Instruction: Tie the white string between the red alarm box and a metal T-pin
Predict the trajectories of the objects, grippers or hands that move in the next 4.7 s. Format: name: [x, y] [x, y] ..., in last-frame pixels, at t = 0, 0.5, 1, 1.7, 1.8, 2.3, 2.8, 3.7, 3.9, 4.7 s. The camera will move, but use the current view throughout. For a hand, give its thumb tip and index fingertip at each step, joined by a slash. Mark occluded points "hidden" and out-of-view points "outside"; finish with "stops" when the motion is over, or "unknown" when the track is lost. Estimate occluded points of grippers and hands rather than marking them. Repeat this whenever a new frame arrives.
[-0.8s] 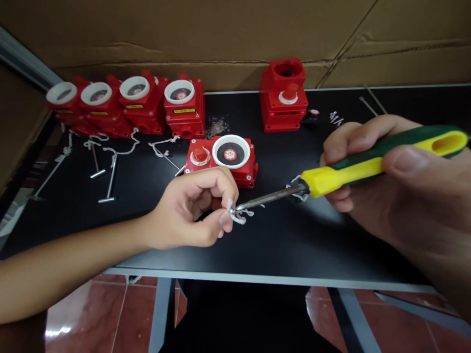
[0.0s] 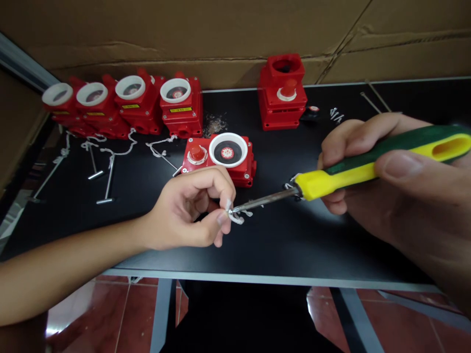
red alarm box with white ring: [219, 158] [219, 158] [219, 158] [218, 144] [218, 144] [220, 149] [221, 151] [228, 159] stops
white string: [238, 215] [237, 202] [242, 198] [261, 172] [263, 173] [259, 180] [259, 182] [262, 183] stops
green and yellow screwdriver: [335, 178] [319, 175] [307, 178] [354, 141] [357, 143] [346, 155] [344, 157] [331, 172] [331, 168] [332, 177]
left hand: [246, 224]/[224, 217] [229, 194]/[220, 191] [227, 182]/[225, 175] [225, 173]/[203, 127] [225, 175]/[201, 127] [218, 184]/[202, 128] [221, 183]/[205, 131] [227, 190]/[217, 141] [227, 189]/[215, 140] [226, 187]/[215, 140]
right hand: [382, 162]/[353, 163] [311, 193]/[313, 164] [306, 183]/[286, 185] [344, 151]/[327, 153] [349, 152]/[329, 151] [331, 168]/[320, 163] [327, 174]/[332, 159] [316, 179]/[330, 165] [323, 170]/[340, 165] [316, 184]/[325, 175]

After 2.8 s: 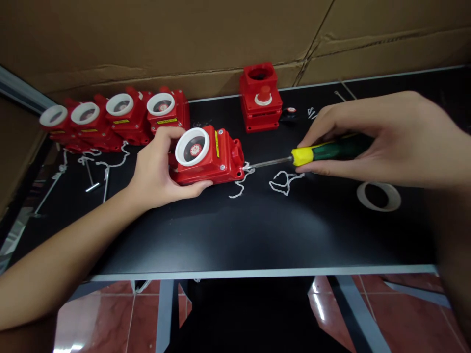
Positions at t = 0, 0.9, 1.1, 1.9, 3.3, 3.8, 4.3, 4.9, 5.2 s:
red alarm box with white ring: [207, 157] [212, 164] [211, 163] [214, 164] [211, 162] stops
green and yellow screwdriver: [309, 155] [305, 168] [304, 165] [304, 173] [302, 166] [305, 170] [303, 168] stops
left hand: [209, 186]/[190, 139] [215, 193]/[201, 148] [216, 191]/[201, 148] [215, 189]/[201, 147] [217, 190]/[197, 146] [217, 194]/[198, 146] [216, 188]/[197, 142] stops
right hand: [298, 171]/[305, 156] [293, 176]/[306, 162] [299, 167]/[312, 162] [292, 180]/[302, 171] [301, 174]/[304, 170] [304, 168]/[307, 167] [298, 176]/[297, 167] [300, 170]/[303, 162] [302, 173]/[308, 166]

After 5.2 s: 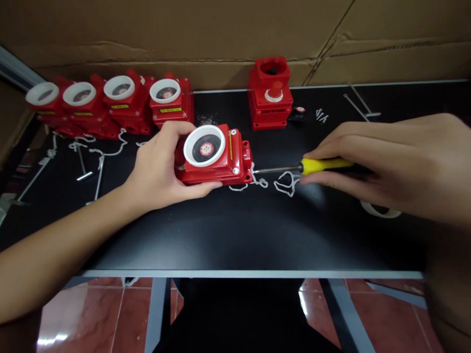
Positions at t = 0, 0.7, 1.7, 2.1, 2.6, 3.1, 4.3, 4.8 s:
left hand: [217, 187]/[200, 135] [221, 186]/[202, 141] [219, 186]/[202, 139] [217, 185]/[201, 138] [219, 186]/[201, 139] [217, 184]/[201, 138] [218, 182]/[202, 137] [213, 173]/[195, 129]
right hand: [311, 174]/[317, 167] [309, 183]/[309, 168] [309, 182]/[313, 171] [315, 174]/[320, 171] [311, 173]/[309, 170] [311, 172]/[306, 169] [311, 171]/[310, 173] [310, 162]/[301, 155]

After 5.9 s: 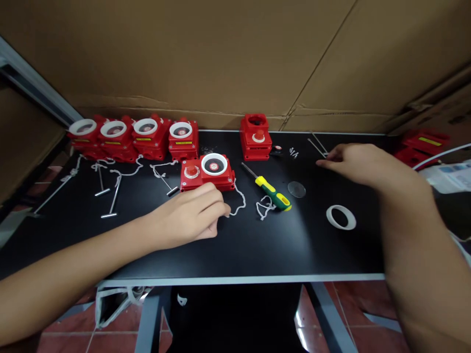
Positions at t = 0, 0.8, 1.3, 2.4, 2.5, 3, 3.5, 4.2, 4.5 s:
white string: [241, 201] [239, 198] [236, 193] stops
metal T-pin: [318, 149] [315, 135] [253, 206] [249, 214] [249, 214] [248, 221] [249, 223] [247, 223] [237, 219]
left hand: [217, 210]/[225, 216] [226, 207]/[234, 213] [232, 215]/[238, 215] [230, 211]/[230, 212] [232, 214]/[230, 215] [232, 219]/[228, 220] [233, 222]/[235, 215] [241, 231]/[237, 235] [246, 248]/[226, 226]
right hand: [318, 161]/[326, 164] [312, 160]/[310, 163] [266, 214]/[267, 224] [258, 221]/[260, 229] [258, 221]/[259, 228] [258, 224]/[266, 237] [258, 225]/[267, 238] [243, 229]/[260, 226] [240, 244]/[237, 235]

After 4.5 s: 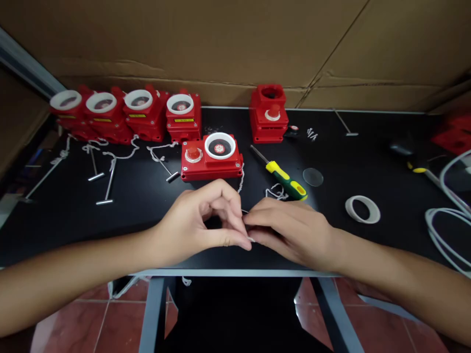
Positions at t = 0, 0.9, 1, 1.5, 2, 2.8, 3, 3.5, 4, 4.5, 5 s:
white string: [241, 183] [241, 191] [240, 185] [240, 186] [249, 208] [253, 209] [243, 198] [243, 200] [238, 192] [239, 194] [239, 197]
metal T-pin: [245, 211] hidden hidden hidden [266, 219] [266, 219] [266, 219] [265, 242] [263, 242] [267, 242] [258, 232]
left hand: [256, 244]/[233, 219] [245, 220]/[256, 222] [246, 220]/[257, 225] [245, 224]/[249, 219] [242, 215]/[251, 217] [239, 216]/[245, 219] [240, 210]/[250, 210] [240, 207]/[251, 210] [244, 218]/[247, 225] [245, 219]/[242, 224] [245, 210]/[243, 217]
right hand: [249, 239]/[244, 228] [251, 212]/[250, 217] [247, 220]/[248, 224] [256, 215]/[247, 219] [264, 202]/[264, 210] [264, 197]/[268, 204] [253, 203]/[251, 210] [260, 228]/[248, 226] [254, 221]/[245, 226] [250, 216]/[255, 222] [250, 207]/[243, 212]

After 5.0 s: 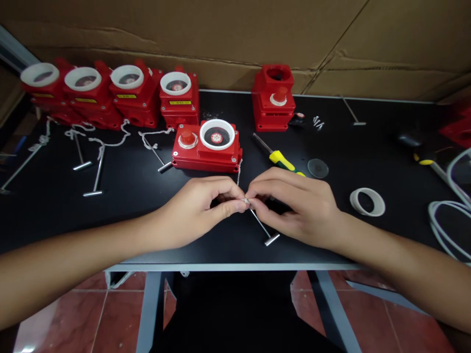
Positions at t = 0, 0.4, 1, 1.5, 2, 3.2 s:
red alarm box with white ring: [208, 146] [208, 146] [208, 146] [208, 146] [208, 146] [224, 156]
white string: [241, 189] [240, 189] [243, 200] [240, 196] [240, 175] [244, 178]
metal T-pin: [261, 226] [263, 226] [265, 229] [257, 220] [260, 222] [253, 215]
left hand: [247, 203]/[245, 211] [247, 205]/[245, 211] [242, 205]/[251, 204] [238, 201]/[240, 205] [244, 200]/[244, 205] [232, 195]/[229, 153]
right hand: [252, 199]/[245, 205] [247, 206]/[247, 208] [240, 220]/[250, 215] [238, 204]/[250, 204] [256, 196]/[250, 205] [266, 224]/[271, 226]

